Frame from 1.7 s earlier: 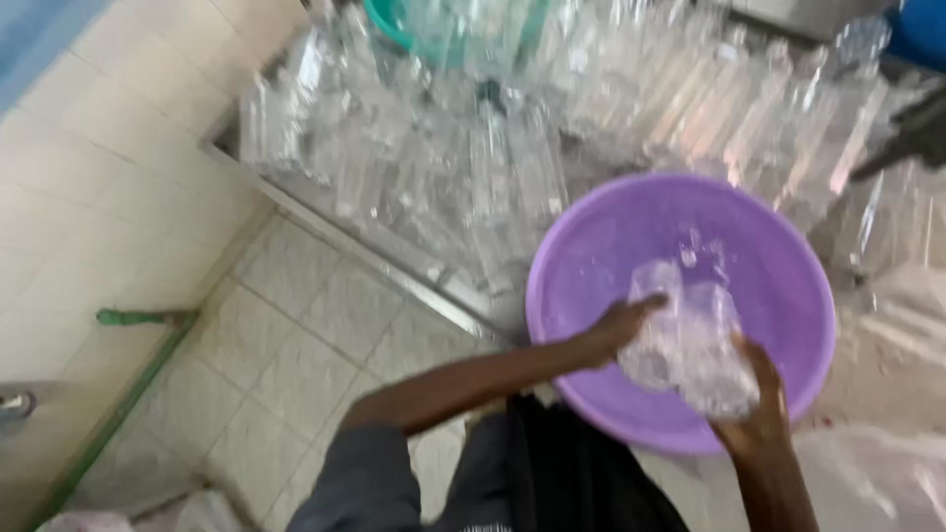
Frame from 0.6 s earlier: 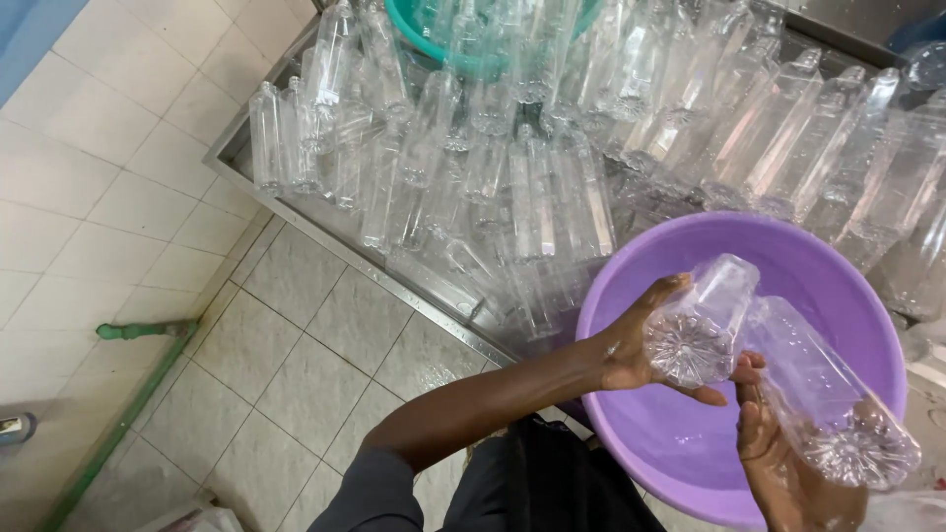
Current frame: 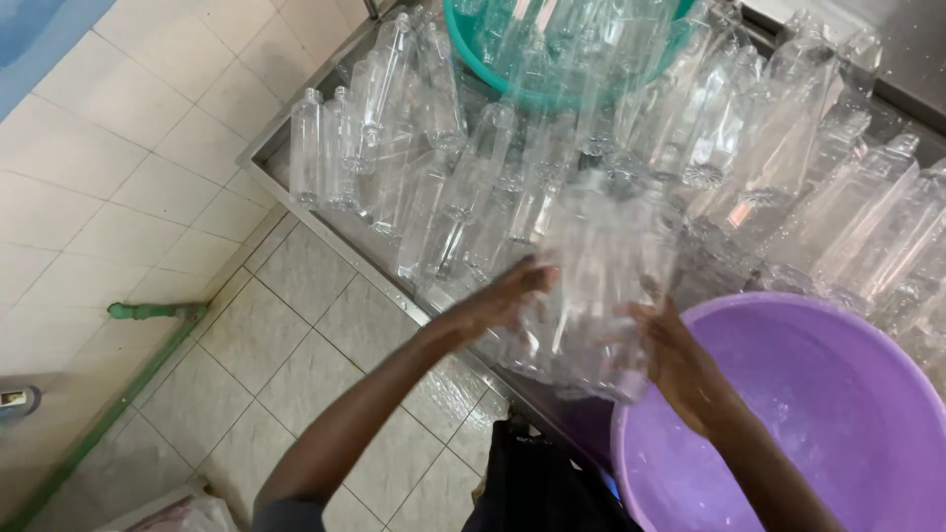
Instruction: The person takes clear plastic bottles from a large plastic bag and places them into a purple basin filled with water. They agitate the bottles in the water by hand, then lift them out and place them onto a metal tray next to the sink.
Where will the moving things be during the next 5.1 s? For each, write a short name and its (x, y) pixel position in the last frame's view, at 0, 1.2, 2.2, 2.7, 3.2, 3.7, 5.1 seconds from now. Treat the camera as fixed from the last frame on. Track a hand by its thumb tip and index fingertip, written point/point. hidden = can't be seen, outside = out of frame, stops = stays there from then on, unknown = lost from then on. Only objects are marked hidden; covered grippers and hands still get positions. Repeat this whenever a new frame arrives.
clear plastic bottle: (559, 281) (626, 276) hidden hidden hidden hidden hidden
clear plastic bottle: (624, 296) (682, 293) hidden hidden hidden hidden hidden
left hand: (549, 277)/(559, 255) (584, 255)/(579, 206) outside outside outside outside outside
right hand: (654, 309)/(640, 273) outside/(862, 477) outside outside unknown

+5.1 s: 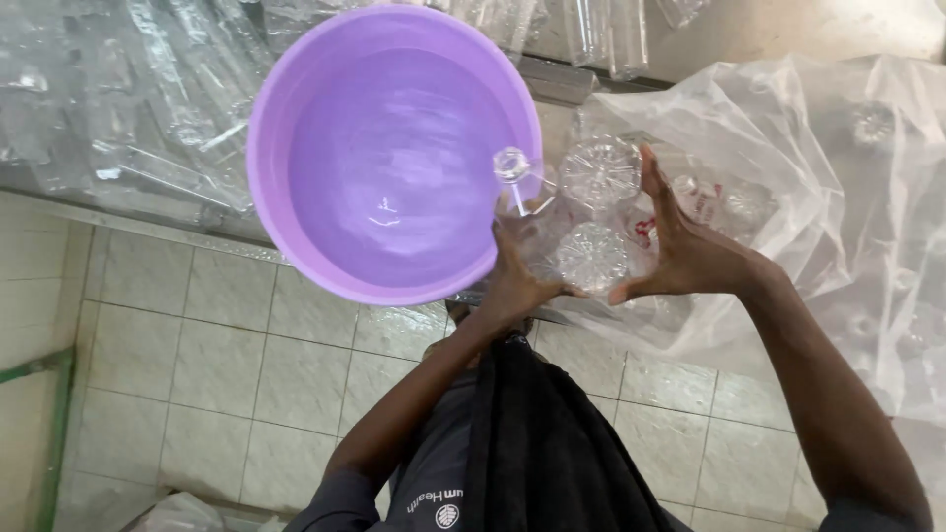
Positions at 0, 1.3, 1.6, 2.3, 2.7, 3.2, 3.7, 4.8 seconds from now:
clear plastic bottle: (528, 204) (301, 141) (326, 127) stops
clear plastic bottle: (594, 254) (404, 108) stops
clear plastic bottle: (602, 173) (444, 192) stops
clear plastic bottle: hidden hidden hidden (551, 211) (567, 217) (531, 188) (339, 163) (331, 201)
clear plastic bottle: hidden hidden hidden hidden (605, 228) (586, 187) (393, 168) (488, 127)
clear plastic bottle: hidden hidden hidden (623, 173) (618, 188) (659, 163) (447, 166) (490, 214)
left hand: (584, 291)/(497, 206) (331, 169)/(275, 127) (350, 183)/(310, 152) (581, 234)/(536, 221) (607, 229)/(590, 217) (579, 251)/(536, 187) (365, 175)/(320, 141) (316, 232)/(308, 180)
right hand: (615, 313)/(639, 148) (459, 207)/(426, 188) (624, 255)/(626, 234) (631, 180)/(646, 147) (621, 169)/(612, 188) (720, 163)/(645, 141) (465, 150)/(449, 150) (479, 187)/(534, 167)

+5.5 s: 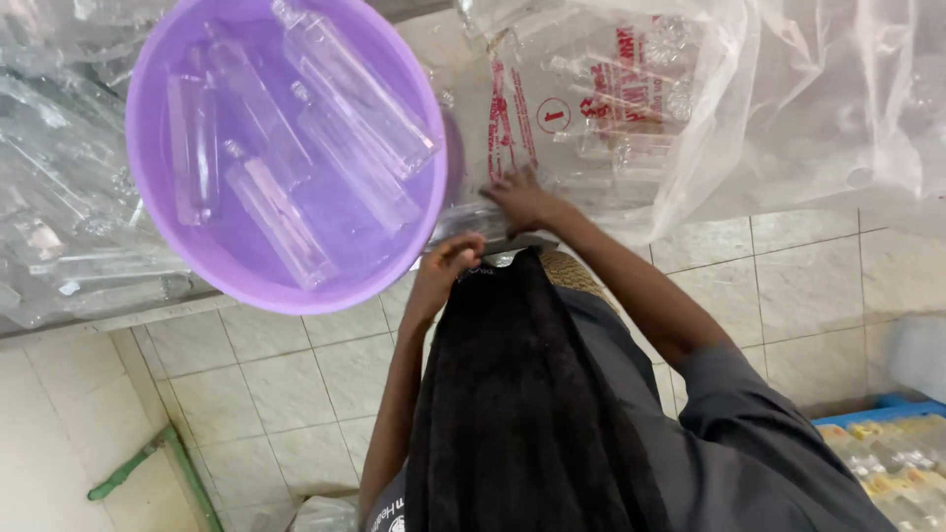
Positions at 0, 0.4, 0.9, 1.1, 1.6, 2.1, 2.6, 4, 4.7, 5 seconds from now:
large translucent plastic bag: (709, 111) (709, 111) (709, 111) (709, 111) (647, 52) (626, 84) stops
clear plastic bottle: (355, 160) (355, 160) (355, 160) (355, 160) (355, 160) (355, 160) (364, 191) (371, 192) (370, 186) (368, 183)
clear plastic bottle: (480, 225) (509, 200) (446, 236) (358, 267) (316, 213) (324, 180) (320, 216) (334, 208) (326, 199) (327, 192)
left hand: (465, 253)/(469, 238) (501, 183)/(519, 203) (413, 240)/(472, 211) (333, 293)/(371, 240) (329, 227)/(289, 220) (350, 200)/(315, 194) (320, 212)/(283, 207) (334, 190)/(294, 193) (328, 185)/(282, 172) (348, 189)/(299, 177)
right hand: (507, 228)/(485, 191) (517, 234)/(511, 195) (441, 112)/(447, 78) (455, 69)/(457, 50) outside (386, 166)/(383, 138) (358, 222)/(381, 160) (368, 224)/(367, 153) (359, 227)/(371, 197) (351, 227)/(375, 177)

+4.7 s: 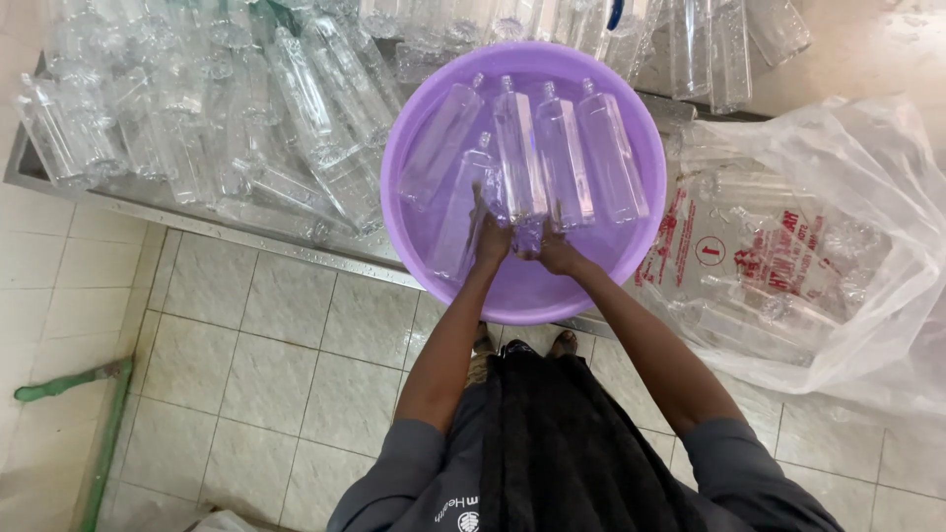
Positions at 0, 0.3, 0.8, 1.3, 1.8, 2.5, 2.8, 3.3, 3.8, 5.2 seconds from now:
left hand: (513, 212)/(481, 184) (517, 223)/(485, 194) (514, 228)/(479, 185) (519, 211)/(491, 191) (520, 209)/(488, 188) (525, 209)/(494, 186) (528, 204)/(485, 178) (526, 211)/(498, 186) (518, 212)/(472, 171) (534, 219)/(506, 203)
right hand: (516, 257)/(529, 238) (508, 253)/(539, 224) (514, 252)/(534, 230) (506, 252)/(535, 220) (511, 250)/(540, 218) (510, 251)/(540, 218) (517, 250)/(545, 228) (515, 251)/(541, 231) (522, 251)/(516, 246) (517, 255)/(541, 232)

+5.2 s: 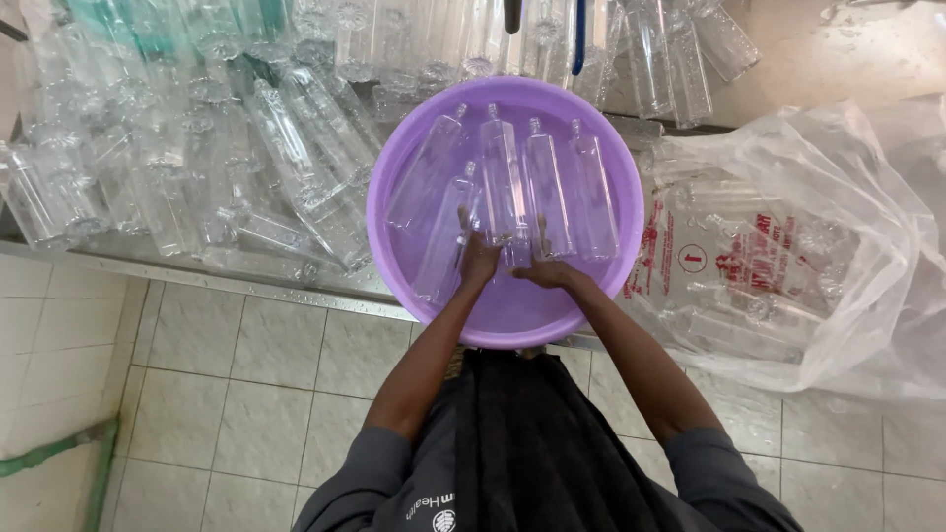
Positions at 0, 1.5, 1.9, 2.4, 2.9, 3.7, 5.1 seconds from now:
clear plastic bottle: (525, 244) (527, 284) (538, 286) (507, 231) (521, 232) (506, 232) (529, 221)
clear plastic bottle: (485, 236) (467, 275) (465, 280) (447, 226) (469, 231) (449, 224) (444, 213)
left hand: (518, 236)/(489, 224) (459, 264)/(447, 253) (448, 260)/(444, 253) (428, 204)/(417, 195) (442, 226)/(441, 214) (430, 201)/(426, 195) (419, 180)/(468, 193)
right hand: (505, 274)/(527, 249) (551, 326)/(541, 310) (554, 303)/(527, 291) (524, 300)/(532, 224) (532, 303)/(539, 252) (525, 295)/(545, 232) (568, 209)/(529, 202)

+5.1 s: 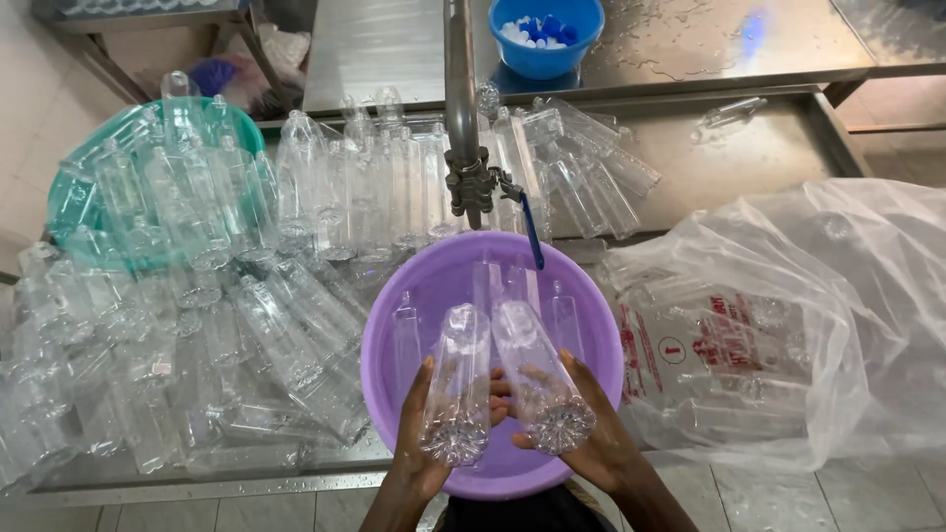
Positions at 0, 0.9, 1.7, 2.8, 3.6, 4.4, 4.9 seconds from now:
clear plastic bottle: (489, 296) (489, 296) (489, 296) (489, 296) (488, 363) (494, 344) (486, 336)
clear plastic bottle: (538, 377) (545, 269) (525, 161) hidden hidden hidden hidden
clear plastic bottle: hidden hidden (463, 395) (463, 395) (455, 380) (463, 350) (458, 348)
clear plastic bottle: (458, 384) (498, 273) (486, 166) hidden hidden hidden hidden
left hand: (432, 361)/(473, 356) (485, 268)/(462, 262) (453, 337)/(450, 320) (499, 344)/(471, 317) (470, 381)/(434, 379) (490, 354)/(449, 349) (474, 350)/(444, 350)
right hand: (571, 362)/(529, 353) (571, 282)/(552, 256) (573, 295)/(573, 283) (527, 361)/(535, 333) (492, 401)/(509, 358) (482, 375)/(513, 343) (464, 384)/(500, 343)

